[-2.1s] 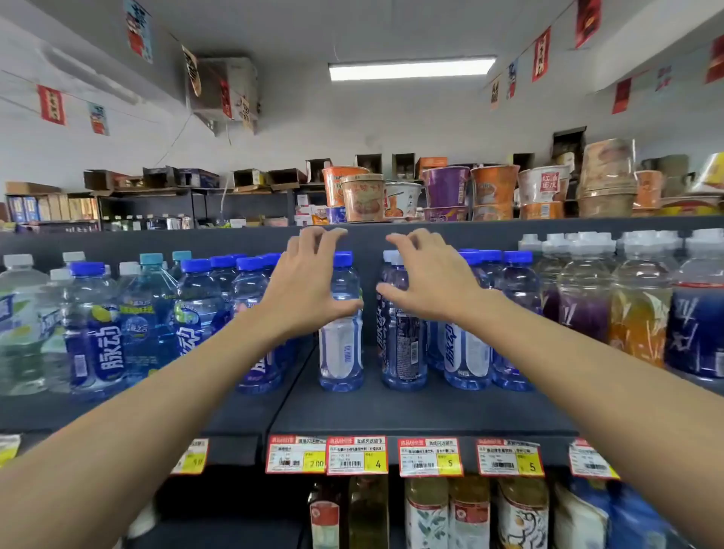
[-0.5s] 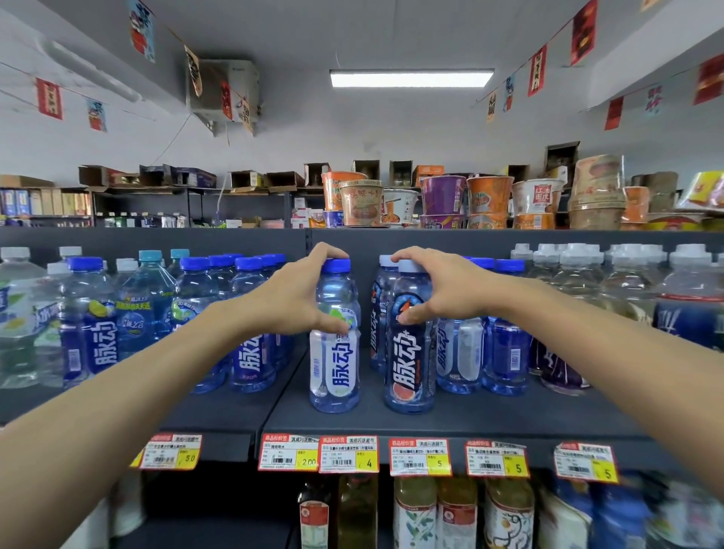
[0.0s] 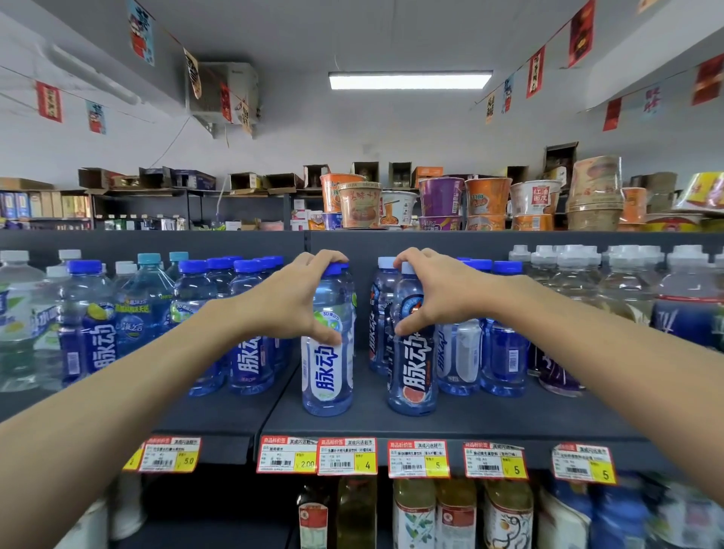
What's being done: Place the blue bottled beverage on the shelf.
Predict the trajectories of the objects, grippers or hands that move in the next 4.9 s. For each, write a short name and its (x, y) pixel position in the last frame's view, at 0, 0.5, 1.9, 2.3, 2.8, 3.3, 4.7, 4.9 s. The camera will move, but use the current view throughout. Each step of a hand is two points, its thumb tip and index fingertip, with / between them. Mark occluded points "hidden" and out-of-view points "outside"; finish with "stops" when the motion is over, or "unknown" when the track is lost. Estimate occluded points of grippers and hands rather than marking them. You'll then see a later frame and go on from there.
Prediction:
blue Mizone bottle with white lime label: (328, 341) (303, 340) stops
blue Mizone bottle with dark electrolyte label: (413, 341) (432, 341) stops
left hand: (343, 344)/(345, 257) (314, 343)/(322, 258) (338, 269)/(346, 261) (346, 276)/(340, 259) (342, 276)/(337, 260) (337, 287)/(348, 260) (344, 239)/(346, 240) (348, 264)/(342, 263)
right hand: (393, 332)/(393, 263) (420, 337)/(411, 270) (380, 260)/(382, 264) (377, 263)/(384, 263) (379, 267)/(384, 260) (382, 287)/(391, 262) (378, 245)/(391, 248) (401, 257)/(410, 270)

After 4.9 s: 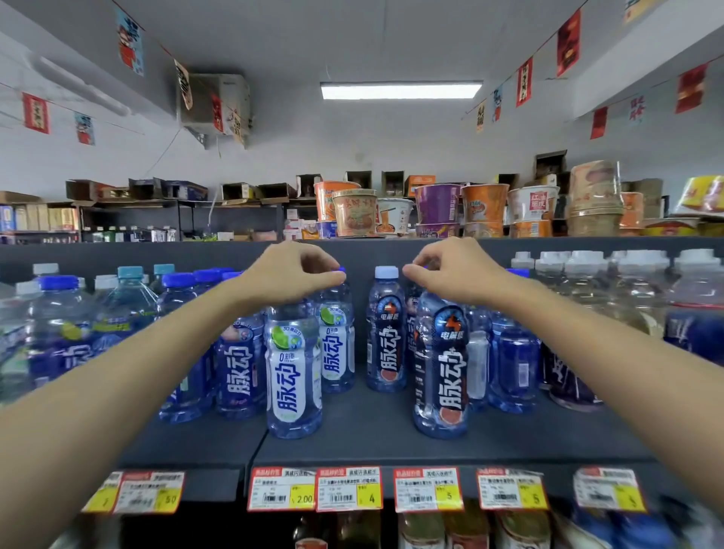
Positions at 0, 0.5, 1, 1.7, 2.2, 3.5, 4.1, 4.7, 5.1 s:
blue Mizone bottle with white lime label: (293, 360) (309, 361) (316, 362) (321, 363) (325, 364) (324, 358) stops
blue Mizone bottle with dark electrolyte label: (441, 358) (419, 361) (405, 359) (398, 363) stops
blue Mizone bottle with blue lemon label: (516, 344) (516, 344) (516, 344) (516, 344) (516, 344) (516, 344) (516, 344) (523, 345) (539, 351)
left hand: (346, 274)/(340, 273) (340, 275)/(345, 280) (352, 308)/(342, 266) (342, 379)/(334, 264) (340, 379)/(338, 271) (438, 310)/(437, 244) (493, 324)/(474, 263) (503, 325)/(475, 272) (503, 346)/(471, 269)
right hand: (402, 266)/(412, 280) (392, 266)/(402, 298) (379, 310)/(387, 277) (379, 361)/(381, 271) (384, 373)/(380, 273) (446, 292)/(440, 246) (502, 308)/(500, 265) (506, 315)/(508, 272) (534, 328)/(522, 271)

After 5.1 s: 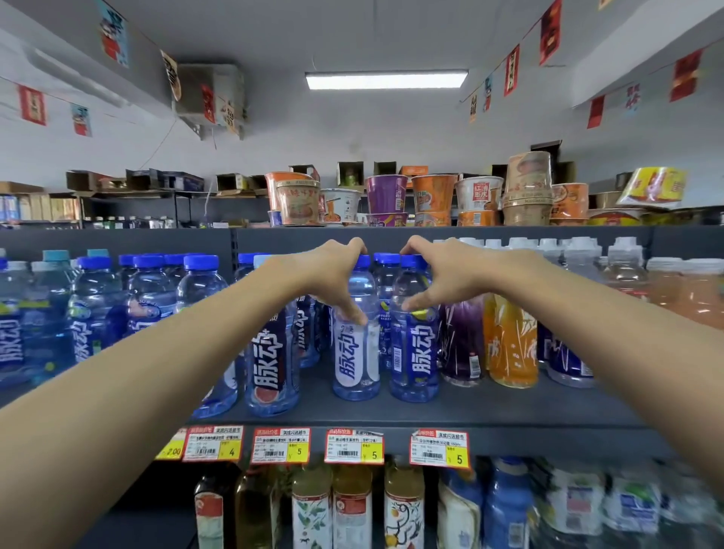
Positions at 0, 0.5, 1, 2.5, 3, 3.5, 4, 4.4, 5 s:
blue Mizone bottle with white peach label: (356, 329) (362, 331) (348, 334) (319, 334) stops
blue Mizone bottle with blue lemon label: (414, 329) (411, 330) (427, 333) (467, 342) stops
left hand: (370, 324)/(360, 254) (381, 336)/(371, 256) (365, 338)/(351, 260) (370, 285)/(346, 277) (344, 259)/(346, 254) (354, 271)/(349, 258) (356, 278)/(345, 262) (361, 279)/(346, 258) (355, 269)/(352, 258)
right hand: (400, 307)/(406, 256) (400, 327)/(399, 255) (417, 328)/(415, 256) (399, 270)/(389, 258) (386, 260)/(393, 255) (389, 260)/(390, 257) (383, 285)/(415, 268) (379, 289)/(413, 272) (381, 284)/(396, 267)

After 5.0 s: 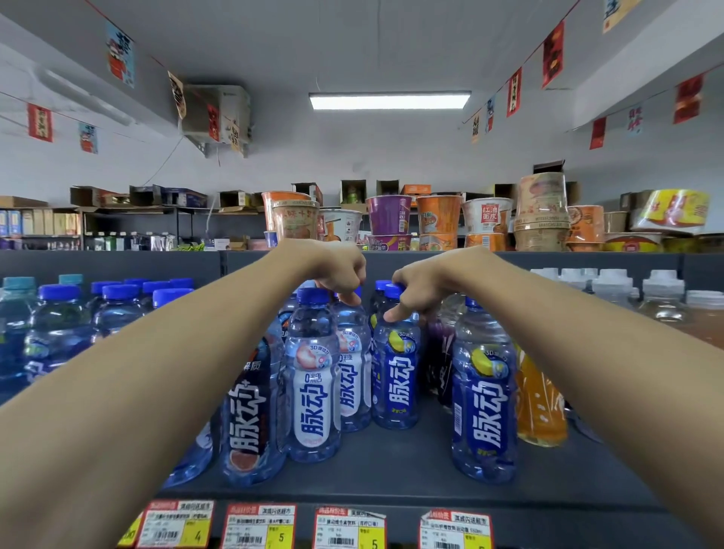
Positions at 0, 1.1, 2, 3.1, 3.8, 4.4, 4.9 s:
blue Mizone bottle with white peach label: (312, 377) (331, 377) (349, 379) (349, 381) (348, 381) stops
blue Mizone bottle with blue lemon label: (484, 389) (456, 386) (432, 380) (419, 381) stops
left hand: (355, 301)/(351, 288) (359, 281)/(346, 288) (384, 467)/(333, 379) (371, 487)/(335, 394) (369, 481)/(333, 396) (364, 477)/(323, 393) (365, 481)/(323, 392)
right hand: (384, 319)/(400, 298) (426, 261)/(435, 307) (419, 475)/(435, 394) (410, 489)/(424, 410) (408, 498)/(420, 409) (403, 497)/(416, 409) (404, 492)/(415, 408)

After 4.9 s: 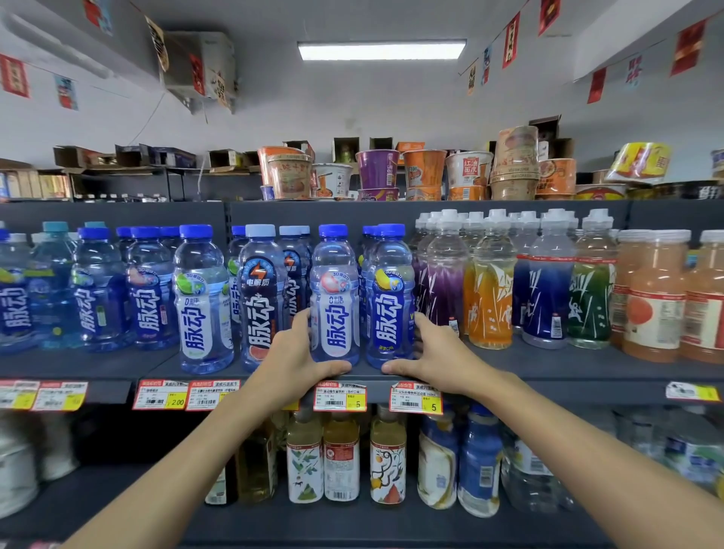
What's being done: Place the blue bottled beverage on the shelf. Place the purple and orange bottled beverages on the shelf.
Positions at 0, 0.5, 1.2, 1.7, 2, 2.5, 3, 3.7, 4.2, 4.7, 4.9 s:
purple sports drink bottle with white cap: (445, 280) (445, 280) (451, 281) (449, 280) (469, 286) (475, 288) (484, 287) (550, 288) stops
orange sports drink bottle with white cap: (493, 280) (493, 280) (496, 282) (494, 281) (520, 287) (522, 287) (527, 287) (586, 289) (604, 288) stops
left hand: (352, 367)/(319, 309) (344, 360)/(293, 305) (478, 322)/(425, 286) (461, 314)/(425, 294) (495, 323)/(442, 300) (493, 331)/(456, 305) (513, 336)/(465, 316) (567, 337)/(542, 331) (574, 335)/(525, 313) (472, 290)/(469, 263) (461, 266)/(450, 229)
right hand: (380, 370)/(392, 320) (385, 368)/(399, 314) (495, 314)/(520, 308) (481, 315)/(511, 312) (502, 322)/(541, 313) (506, 333)/(540, 317) (522, 329)/(544, 317) (595, 330)/(609, 314) (608, 326)/(635, 290) (503, 283)/(490, 252) (481, 250)/(476, 223)

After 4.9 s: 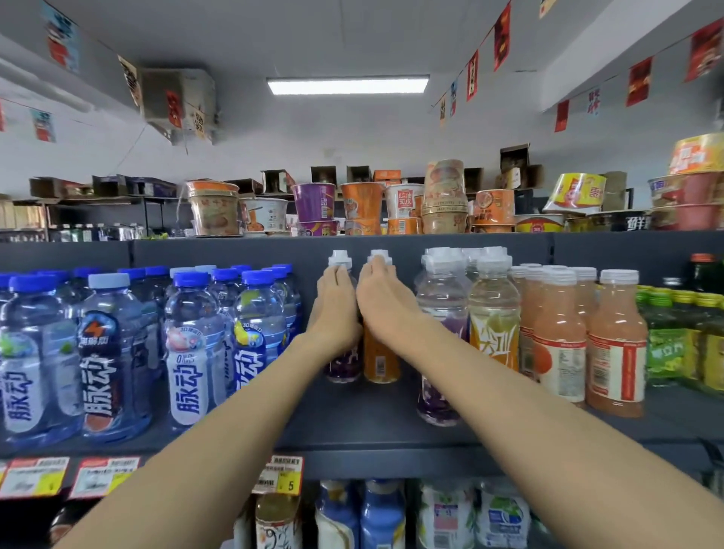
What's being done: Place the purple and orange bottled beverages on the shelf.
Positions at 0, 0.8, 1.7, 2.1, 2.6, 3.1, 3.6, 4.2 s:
left hand: (359, 310)/(349, 269) (355, 310)/(346, 257) (349, 316)/(344, 256) (344, 319)/(348, 255) (341, 327)/(345, 266) (338, 330)/(344, 269) (331, 327)/(341, 259) (370, 301)/(362, 266)
right hand: (373, 293)/(370, 264) (382, 275)/(377, 250) (361, 270)/(390, 268) (369, 306)/(391, 267) (378, 317)/(379, 252) (375, 314)/(378, 250) (376, 313)/(377, 247) (410, 297)/(405, 259)

